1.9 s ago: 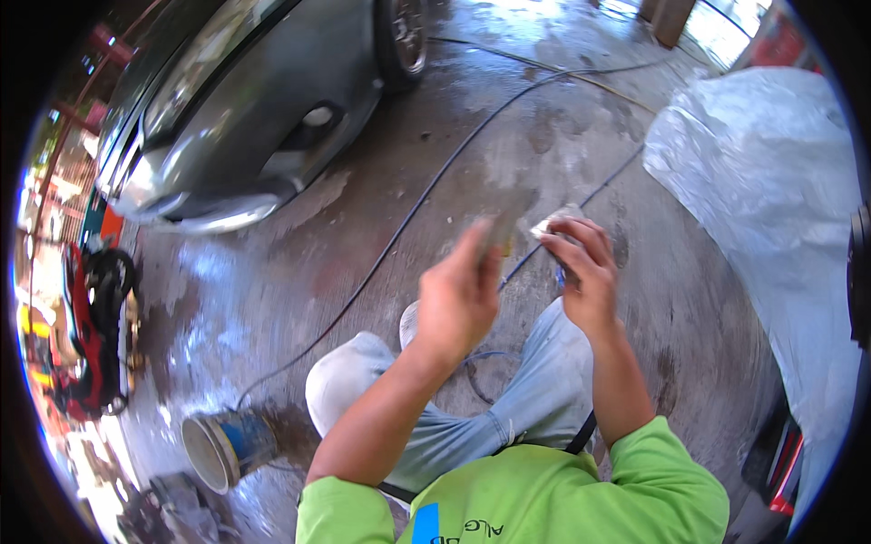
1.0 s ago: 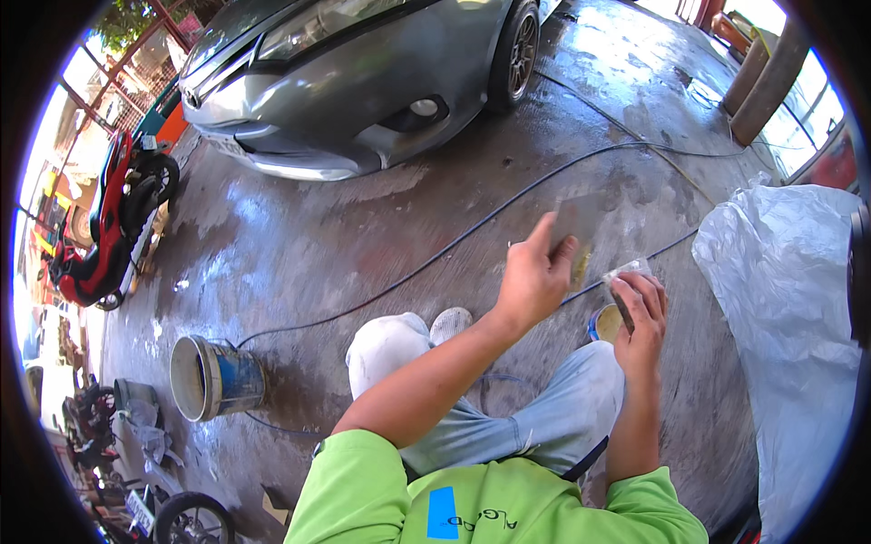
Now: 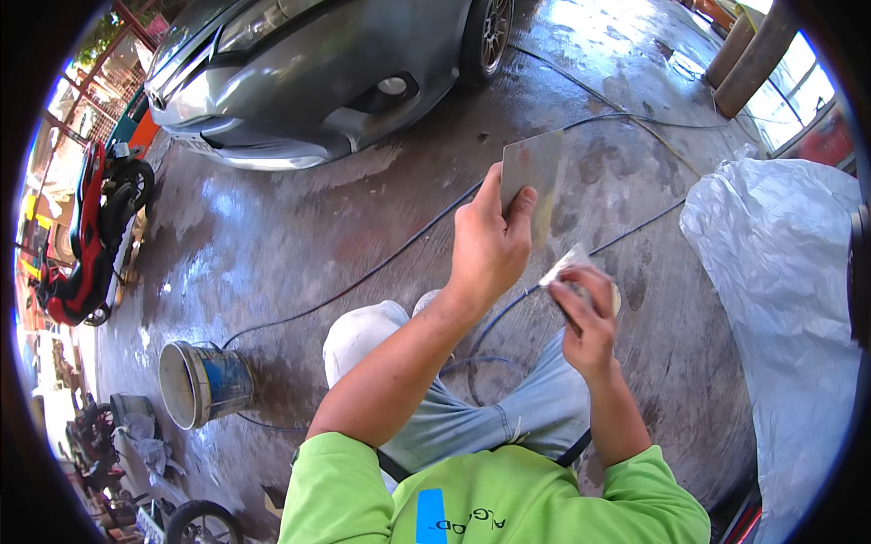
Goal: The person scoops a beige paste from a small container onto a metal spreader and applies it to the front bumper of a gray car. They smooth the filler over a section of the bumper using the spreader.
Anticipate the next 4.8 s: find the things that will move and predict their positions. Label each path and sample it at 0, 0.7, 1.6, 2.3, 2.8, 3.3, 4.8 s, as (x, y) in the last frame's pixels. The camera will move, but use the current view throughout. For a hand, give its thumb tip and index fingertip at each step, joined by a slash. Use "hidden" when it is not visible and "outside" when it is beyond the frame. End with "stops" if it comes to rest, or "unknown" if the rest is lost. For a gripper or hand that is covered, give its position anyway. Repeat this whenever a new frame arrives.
large metal plate with rust spot: (532, 184) (549, 210) (589, 218) (539, 203) (577, 231) (561, 239) (556, 238)
small metal putty spreader: (568, 276) (560, 294) (594, 278) (600, 312) (573, 283) (604, 278) (605, 270)
left hand: (534, 194)/(525, 178) (547, 225)/(540, 203) (569, 234)/(563, 210) (538, 206)/(531, 185) (566, 254)/(566, 227) (556, 228)/(553, 209) (552, 241)/(547, 218)
right hand: (568, 307)/(556, 285) (556, 327)/(543, 303) (588, 287)/(578, 260) (577, 309)/(588, 292) (568, 320)/(552, 296) (601, 290)/(597, 266) (601, 298)/(598, 261)

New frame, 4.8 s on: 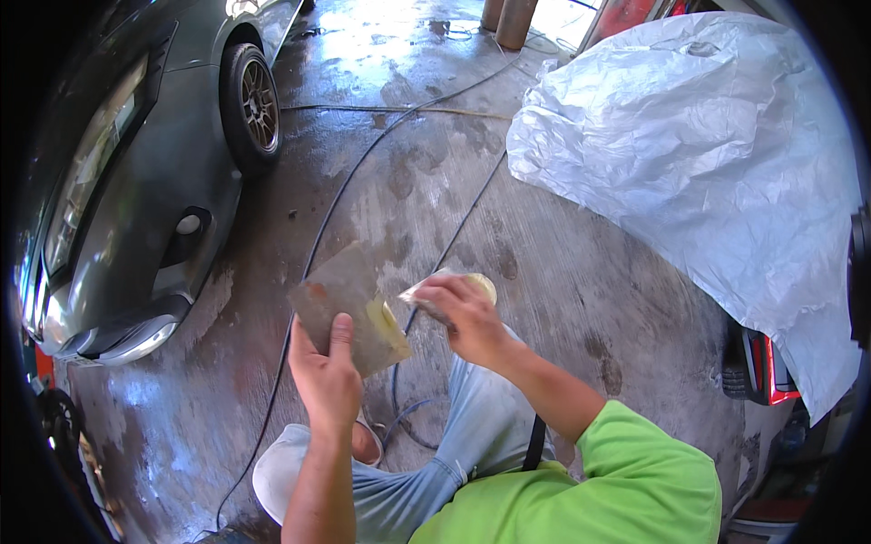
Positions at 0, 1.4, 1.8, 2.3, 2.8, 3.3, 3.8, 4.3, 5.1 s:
large metal plate with rust spot: (351, 309) (333, 299) (309, 299) (356, 317) (336, 322) (313, 308) (358, 299) (341, 302) (344, 294)
small metal putty spreader: (429, 295) (408, 335) (402, 333) (427, 287) (414, 351) (394, 351) (404, 312) (420, 313) (467, 328)
left hand: (346, 316)/(334, 295) (338, 308)/(328, 293) (312, 317)/(297, 296) (356, 330)/(342, 309) (322, 319)/(312, 301) (322, 318)/(308, 303) (349, 320)/(332, 297) (329, 296)/(323, 275) (340, 300)/(327, 278)
right hand: (445, 318)/(413, 295) (425, 359)/(387, 350) (419, 358)/(384, 352) (437, 318)/(403, 305) (410, 363)/(391, 347) (416, 369)/(386, 363) (417, 346)/(382, 332) (417, 316)/(402, 299) (463, 308)/(429, 301)

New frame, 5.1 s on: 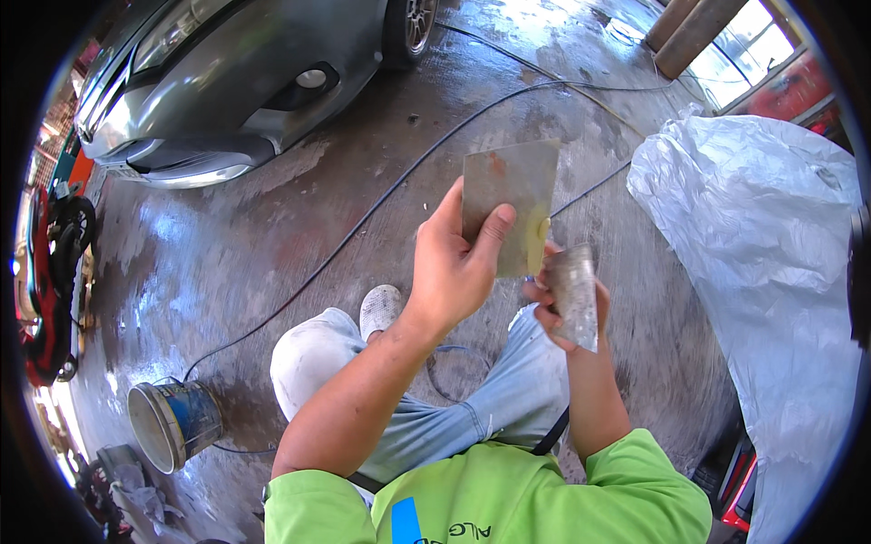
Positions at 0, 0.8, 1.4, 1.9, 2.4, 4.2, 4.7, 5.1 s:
large metal plate with rust spot: (509, 204) (498, 225) (495, 226) (527, 234) (486, 226) (514, 245) (524, 222) (510, 233)
small metal putty spreader: (574, 295) (519, 270) (562, 259) (530, 270) (541, 239) (564, 274) (521, 301) (562, 256)
left hand: (508, 207)/(495, 180) (495, 241)/(489, 219) (497, 222)/(493, 201) (505, 239)/(502, 219) (478, 214)/(478, 200) (507, 233)/(499, 210) (520, 237)/(515, 210) (512, 223)/(509, 203)
right hand: (579, 275)/(552, 254) (518, 298)/(500, 278) (563, 278)/(546, 247) (530, 301)/(514, 271) (543, 270)/(535, 248) (545, 306)/(548, 283) (522, 329)/(505, 307) (556, 293)/(545, 262)

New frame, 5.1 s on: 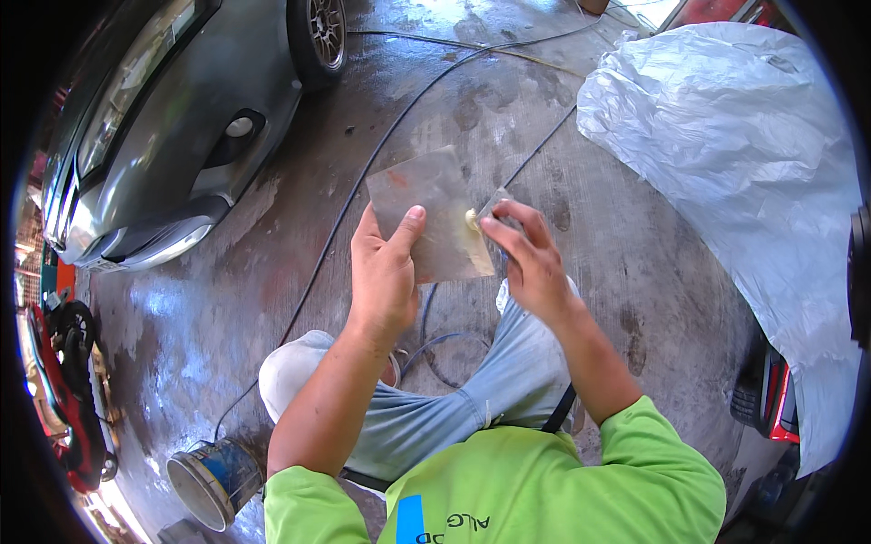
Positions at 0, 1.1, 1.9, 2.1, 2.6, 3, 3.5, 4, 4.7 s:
large metal plate with rust spot: (427, 215) (425, 214) (384, 160) (360, 162) (259, 103) (244, 77) (297, 123) (288, 113) (314, 141)
small metal putty spreader: (498, 220) (499, 215) (450, 205) (459, 173) (332, 112) (263, 117) (324, 106) (283, 128) (329, 127)
left hand: (423, 205)/(420, 187) (416, 206)/(414, 189) (373, 161)/(375, 145) (347, 153)/(355, 140) (260, 112)/(260, 92) (236, 85)/(249, 73) (287, 135)/(299, 124) (275, 119)/(284, 113) (304, 142)/(308, 141)
right hand: (506, 259)/(479, 232) (495, 253)/(479, 233) (449, 241)/(428, 211) (466, 199)/(433, 168) (343, 157)/(304, 132) (276, 163)/(231, 149) (335, 133)/(304, 128) (285, 158)/(257, 150) (343, 135)/(319, 119)

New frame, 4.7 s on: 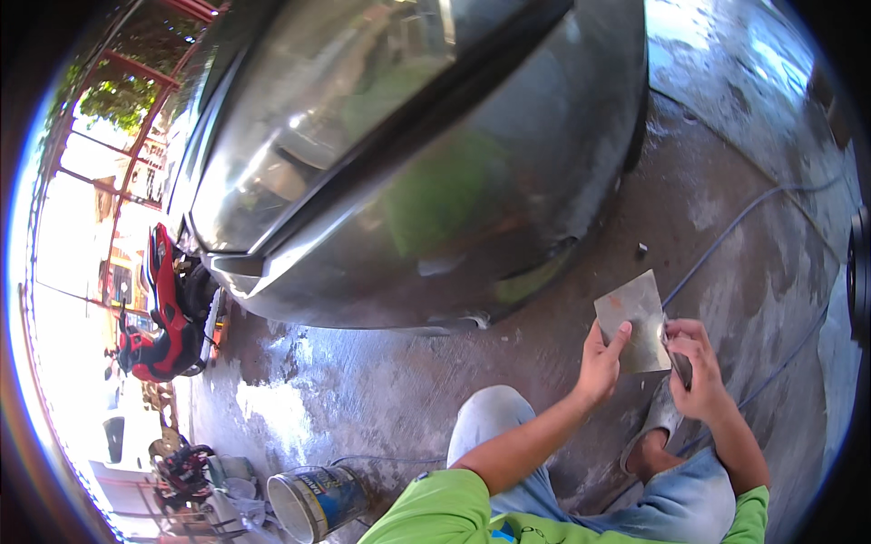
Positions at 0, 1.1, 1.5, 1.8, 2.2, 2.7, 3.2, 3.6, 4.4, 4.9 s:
large metal plate with rust spot: (634, 322) (582, 313) (596, 319) (588, 317) (304, 286) (157, 96) (157, 110) (149, 118) (186, 108) (194, 101)
small metal putty spreader: (675, 354) (627, 356) (661, 340) (659, 335) (651, 341) (617, 233) (623, 129) (592, 179) (604, 190) (576, 239)
left hand: (625, 323)/(623, 309) (580, 320)/(564, 298) (586, 318)/(568, 290) (587, 323)/(560, 292) (337, 254)/(283, 226) (217, 77)/(165, 57) (216, 79)/(144, 72) (204, 62)/(136, 67) (186, 44)/(175, 35) (185, 39)/(177, 29)
right hand: (681, 369)/(673, 345) (622, 388)/(617, 376) (652, 360)/(645, 346) (638, 365)/(631, 350) (656, 358)/(649, 318) (623, 254)/(611, 217) (627, 151)/(621, 121) (593, 202)/(602, 164) (600, 209)/(607, 176) (568, 255)/(580, 224)

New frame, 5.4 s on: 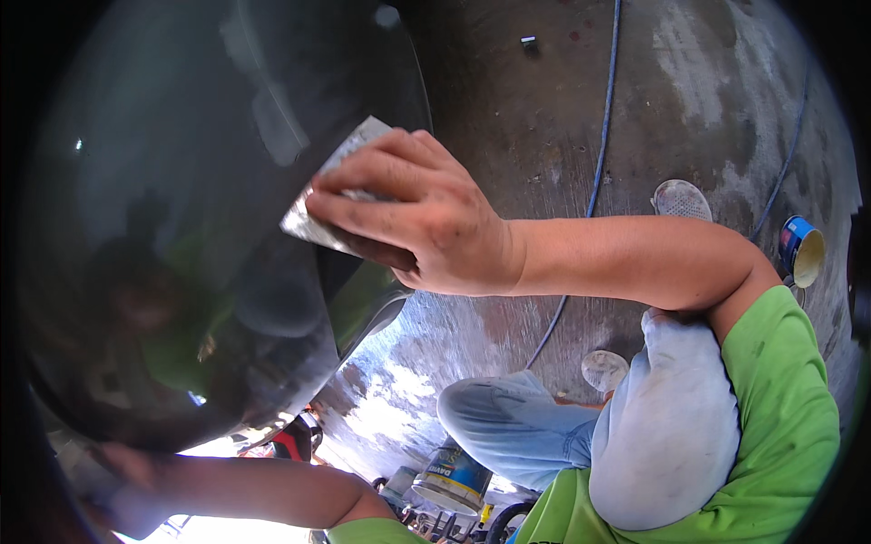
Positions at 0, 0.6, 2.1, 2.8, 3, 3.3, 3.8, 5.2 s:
small metal putty spreader: (340, 197) (300, 163) outside outside outside outside outside outside
right hand: (357, 225)/(308, 202) (347, 180)/(280, 129) outside outside outside outside outside outside

